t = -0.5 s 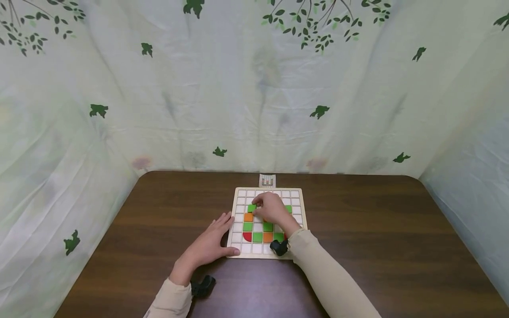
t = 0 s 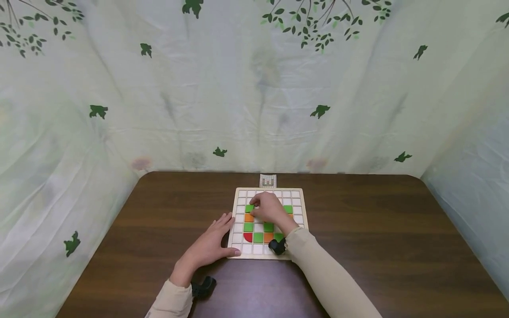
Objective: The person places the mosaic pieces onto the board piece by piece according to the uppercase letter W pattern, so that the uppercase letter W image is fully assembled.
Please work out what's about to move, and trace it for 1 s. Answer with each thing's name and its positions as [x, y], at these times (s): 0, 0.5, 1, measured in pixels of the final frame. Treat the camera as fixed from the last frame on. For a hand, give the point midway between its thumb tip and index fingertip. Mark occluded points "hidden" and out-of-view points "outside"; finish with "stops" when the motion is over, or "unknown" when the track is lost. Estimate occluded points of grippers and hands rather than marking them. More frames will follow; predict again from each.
right hand: [242, 209] [244, 208] [260, 205]

